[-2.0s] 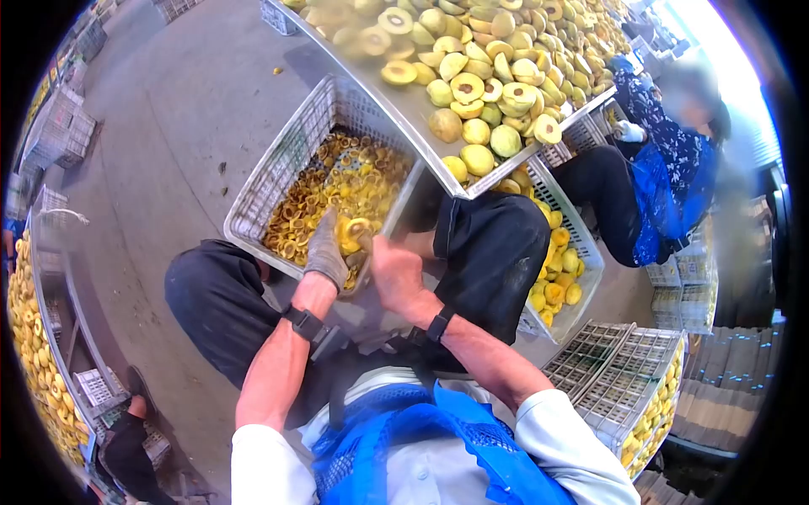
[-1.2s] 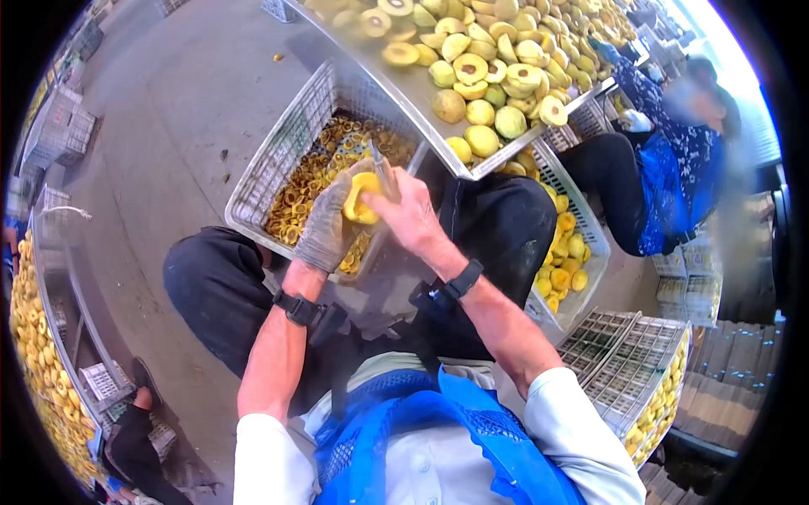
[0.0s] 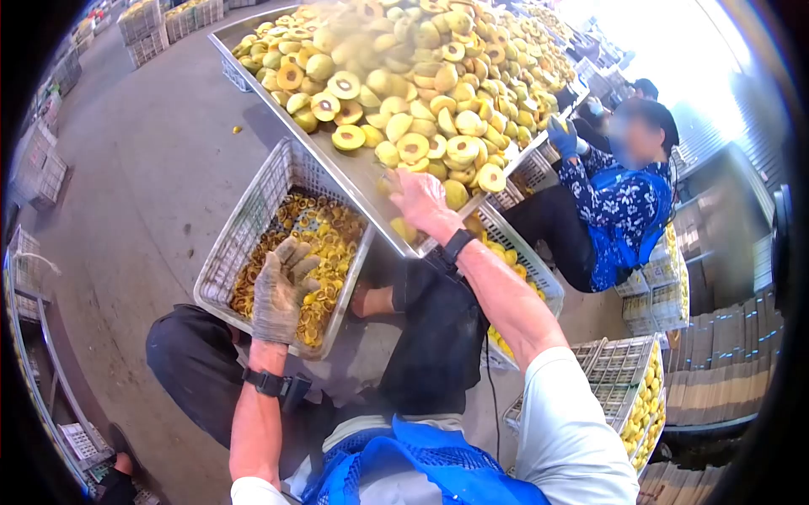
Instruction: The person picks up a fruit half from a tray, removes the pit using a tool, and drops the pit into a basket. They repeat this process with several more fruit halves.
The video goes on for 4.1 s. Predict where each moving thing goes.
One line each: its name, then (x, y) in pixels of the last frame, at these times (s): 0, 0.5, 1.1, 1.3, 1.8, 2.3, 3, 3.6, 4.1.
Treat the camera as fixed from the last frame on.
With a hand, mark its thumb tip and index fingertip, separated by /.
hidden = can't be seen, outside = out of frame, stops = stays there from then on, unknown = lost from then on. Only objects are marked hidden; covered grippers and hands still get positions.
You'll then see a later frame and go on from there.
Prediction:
metal pitting tool: (389, 184) (407, 171) (403, 174) (403, 168) (401, 153) (337, 232) (340, 253) (340, 255) (346, 248)
orange-yellow peach half: (391, 184) (395, 188) (371, 177) (370, 176) (388, 169) (324, 256) (307, 257) (300, 260) (320, 274)
left hand: (269, 253)/(293, 238) (282, 253)/(305, 240) (301, 256)/(322, 246) (302, 259)/(323, 247) (308, 261)/(327, 250) (310, 258)/(313, 238) (311, 261)/(295, 234) (300, 260)/(288, 236) (325, 274)/(319, 250)
right hand: (393, 192)/(403, 178) (400, 189)/(410, 177) (387, 190)/(399, 172) (377, 189)/(374, 157) (385, 172)/(390, 159) (345, 237)/(335, 251) (332, 261)/(329, 261) (333, 269)/(335, 277) (335, 262)/(343, 255)

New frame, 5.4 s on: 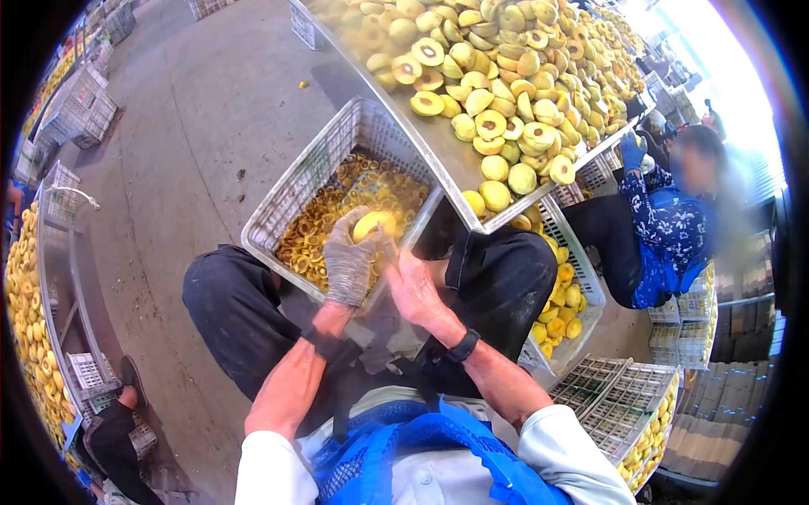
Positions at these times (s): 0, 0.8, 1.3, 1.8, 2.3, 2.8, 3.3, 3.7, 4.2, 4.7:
metal pitting tool: (389, 249) (405, 255) (398, 260) (397, 259) (399, 266) (397, 267) (403, 264) (404, 265) (405, 268) (393, 276)
orange-yellow peach half: (374, 229) (388, 237) (385, 241) (388, 241) (395, 245) (398, 243) (398, 246) (400, 249) (399, 247) (393, 259)
left hand: (380, 232)/(366, 206) (393, 245)/(389, 219) (390, 239)/(381, 217) (387, 244)/(382, 219) (391, 249)/(393, 221) (391, 250)/(396, 221) (390, 253)/(394, 222) (389, 254)/(395, 225) (393, 243)/(398, 226) (395, 252)/(397, 247)
right hand: (384, 261)/(397, 262) (401, 266)/(413, 268) (399, 273)/(409, 269) (396, 274)/(406, 273) (397, 277)/(407, 278) (397, 281)/(394, 273) (402, 278)/(406, 274) (400, 284)/(409, 286) (396, 277)/(406, 286) (392, 289)/(403, 283)

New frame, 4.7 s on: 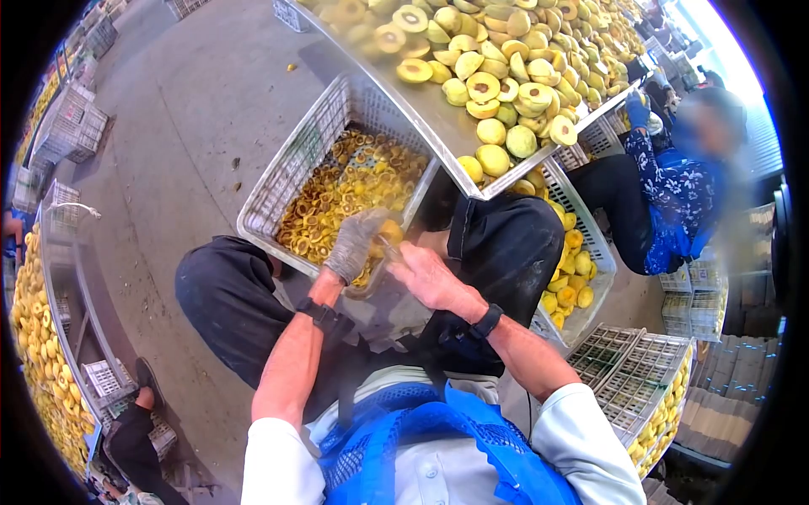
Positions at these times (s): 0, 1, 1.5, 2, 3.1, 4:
metal pitting tool: (391, 250) (382, 238) (379, 226) (397, 206) (621, 246) (458, 154)
orange-yellow peach half: (389, 232) (371, 236) (363, 235) (352, 227) hidden hidden
left hand: (391, 225)/(393, 220) (359, 204)/(371, 221) (343, 201)/(360, 216) (331, 201)/(347, 210) (369, 200)/(386, 191) (377, 200)/(392, 193)
right hand: (389, 265)/(401, 257) (403, 255)/(390, 239) (392, 241)/(390, 230) (403, 222)/(409, 212) (610, 247)/(618, 244) (478, 173)/(470, 151)

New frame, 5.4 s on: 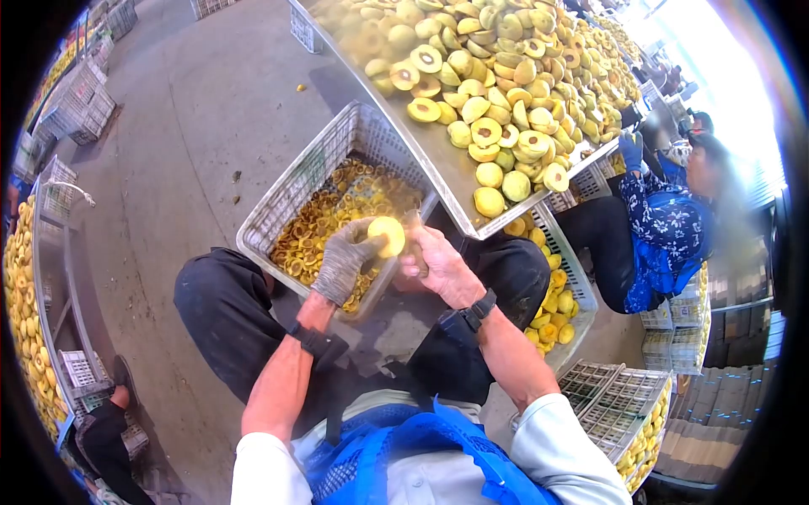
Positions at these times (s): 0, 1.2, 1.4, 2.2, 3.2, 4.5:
metal pitting tool: (415, 235) (381, 238) (377, 239) (376, 265) (397, 239) (539, 164)
yellow peach half: (386, 236) (365, 230) (365, 230) (376, 242) (371, 239) hidden
left hand: (383, 235)/(380, 221) (367, 230)/(357, 210) (368, 231)/(356, 212) (375, 240)/(371, 226) (372, 239)/(370, 224) (382, 259)/(376, 241)
right hand: (403, 226)/(402, 230) (382, 252)/(395, 250) (378, 257)/(392, 253) (384, 265)/(394, 278) (383, 250)/(391, 238) (529, 166)/(538, 163)

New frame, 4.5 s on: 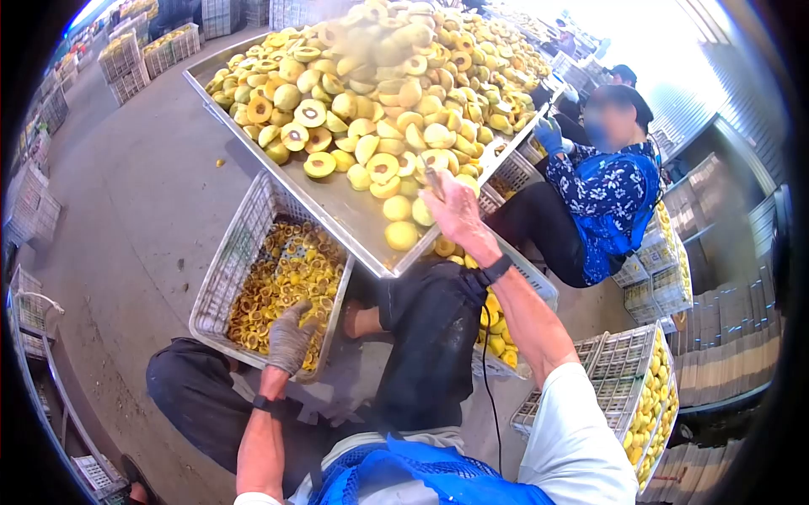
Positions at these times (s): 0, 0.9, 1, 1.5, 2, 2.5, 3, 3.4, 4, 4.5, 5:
metal pitting tool: (435, 184) (350, 150) (354, 155) (381, 200) (328, 282) (323, 298) (319, 302) (317, 313) (321, 313) (321, 315) (321, 320)
large yellow peach half: hidden (350, 148) (351, 151) (358, 220) (302, 294) (296, 292) (299, 294) (302, 298) (305, 301) (310, 303) (312, 307)
peach half with red pit: (383, 167) (383, 167) (383, 167) (384, 252) stops
left hand: (314, 318)/(306, 302) (318, 328)/(313, 313) (318, 327)/(314, 312) (325, 305)/(320, 285) (303, 294)/(299, 279) (301, 300)/(284, 273) (302, 295)/(283, 275) (305, 304)/(288, 278) (309, 308)/(297, 277) (312, 307)/(302, 281) (309, 307)/(308, 286)
right hand: (425, 190)/(435, 184) (373, 157)/(370, 153) (371, 165)/(373, 154) (371, 216)/(377, 216) (316, 295)/(317, 296) (319, 305)/(333, 303) (317, 311)/(332, 308) (321, 321)/(333, 317) (320, 325)/(334, 321) (317, 328)/(329, 331) (322, 323)/(328, 334)

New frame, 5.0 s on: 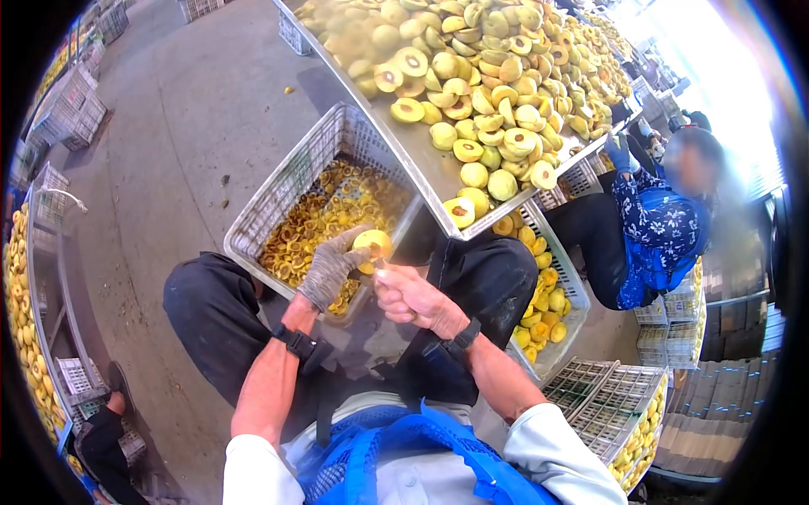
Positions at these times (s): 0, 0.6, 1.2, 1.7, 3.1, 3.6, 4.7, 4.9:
metal pitting tool: (379, 264) (377, 262) (367, 262) (361, 269) (497, 204) (494, 189) (396, 248) (392, 244)
large yellow peach half: (372, 249) (370, 245) (357, 236) (324, 224) hidden hidden hidden hidden
peach half with red pit: (459, 211) (459, 211) (459, 211) (459, 211) (459, 211) (467, 195) (373, 238) (371, 238)
left hand: (369, 248)/(371, 226) (366, 243)/(369, 224) (348, 235)/(353, 221) (315, 221)/(319, 214) (385, 242)/(390, 221) (383, 242)/(386, 219) (378, 239)/(372, 216) (378, 238)/(368, 216)
right hand: (379, 267)/(382, 280) (373, 270)/(376, 280) (365, 271)/(365, 282) (361, 279)/(367, 287) (488, 213)/(499, 197) (467, 193)/(480, 184) (388, 260)/(400, 258) (389, 259)/(403, 258)

